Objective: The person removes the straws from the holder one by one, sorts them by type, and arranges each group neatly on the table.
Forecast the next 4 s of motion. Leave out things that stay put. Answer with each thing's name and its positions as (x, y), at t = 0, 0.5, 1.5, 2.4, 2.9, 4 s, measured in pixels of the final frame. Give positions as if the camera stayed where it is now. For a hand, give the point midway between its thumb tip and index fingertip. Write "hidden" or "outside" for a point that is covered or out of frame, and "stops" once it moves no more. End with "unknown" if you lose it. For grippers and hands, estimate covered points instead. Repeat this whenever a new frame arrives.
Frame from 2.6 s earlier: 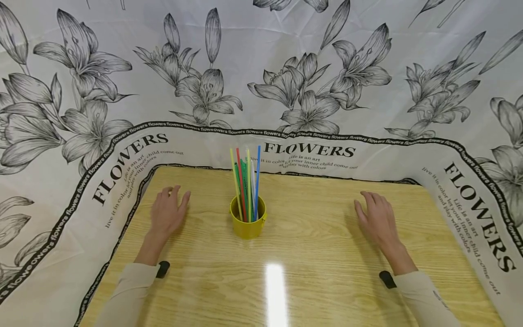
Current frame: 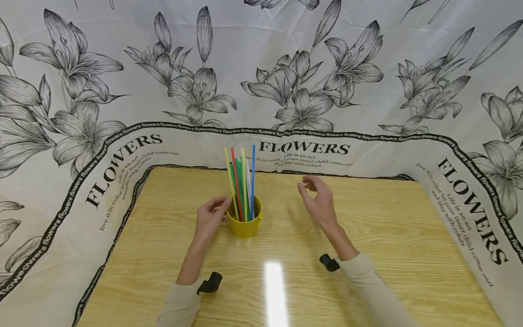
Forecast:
blue straw: (253, 186) (253, 186) (253, 186) (252, 186) (249, 186) (278, 176)
right hand: (308, 181) (289, 182) (263, 186) (262, 186) (259, 188) (286, 175)

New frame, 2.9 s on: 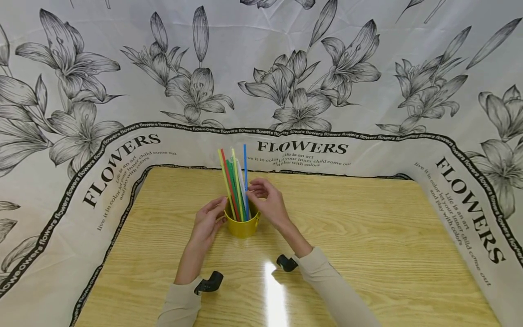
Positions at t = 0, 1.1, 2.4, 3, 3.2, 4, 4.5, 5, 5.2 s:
blue straw: (247, 185) (275, 175) (291, 198) (281, 216) (280, 219) (277, 222) (276, 226) stops
right hand: (257, 187) (283, 174) (301, 193) (291, 210) (290, 212) (286, 218) (284, 206) (277, 193) (272, 190)

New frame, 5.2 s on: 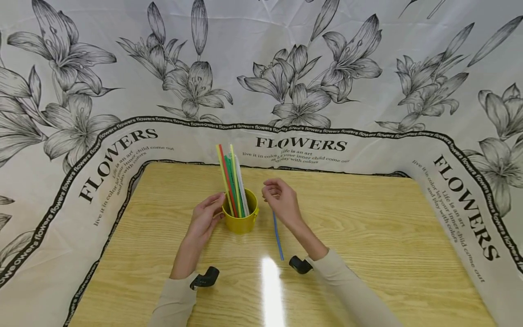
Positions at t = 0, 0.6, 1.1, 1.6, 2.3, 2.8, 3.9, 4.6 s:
yellow straw: (237, 183) (237, 183) (237, 183) (230, 183) (243, 179) (260, 176) (288, 177) (294, 197)
right hand: (271, 186) (252, 185) (247, 187) (241, 188) (251, 186) (266, 178) (296, 175) (301, 193)

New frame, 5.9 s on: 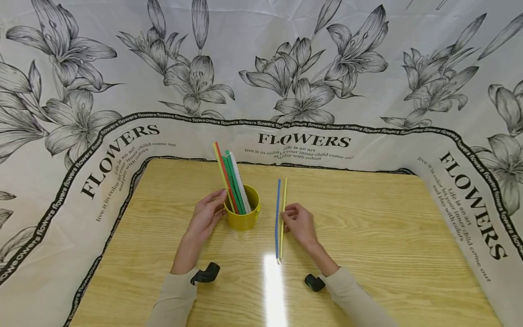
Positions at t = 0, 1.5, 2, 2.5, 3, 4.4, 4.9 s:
red straw: (227, 180) (227, 180) (227, 180) (227, 180) (227, 180) (260, 171) (275, 169)
right hand: (290, 212) (277, 184) (256, 183) (242, 187) (240, 190) (264, 177) (281, 170)

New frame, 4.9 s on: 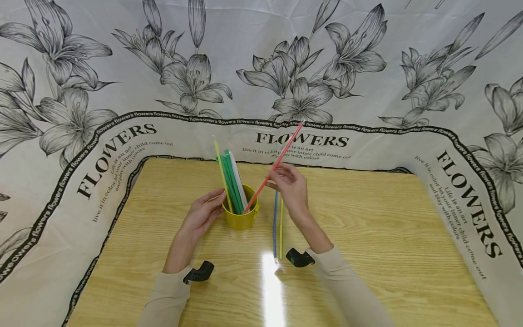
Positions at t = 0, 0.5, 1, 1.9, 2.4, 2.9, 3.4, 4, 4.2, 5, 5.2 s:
red straw: (274, 168) (283, 170) (288, 185) (290, 209) (289, 217) (287, 219) stops
right hand: (280, 169) (288, 172) (295, 184) (299, 206) (298, 213) (294, 216) (293, 209) (283, 192) (279, 188) (252, 184) (245, 183)

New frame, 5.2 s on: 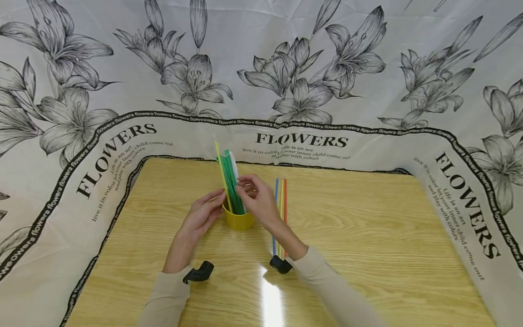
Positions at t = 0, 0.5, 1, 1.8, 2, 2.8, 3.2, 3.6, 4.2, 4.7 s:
yellow straw: (223, 179) (223, 179) (224, 179) (231, 182) (237, 179) (262, 175) (274, 172) (284, 174) (293, 195) (296, 206)
right hand: (245, 183) (235, 183) (234, 181) (240, 183) (245, 181) (272, 170) (287, 164) (295, 166) (301, 186) (303, 198)

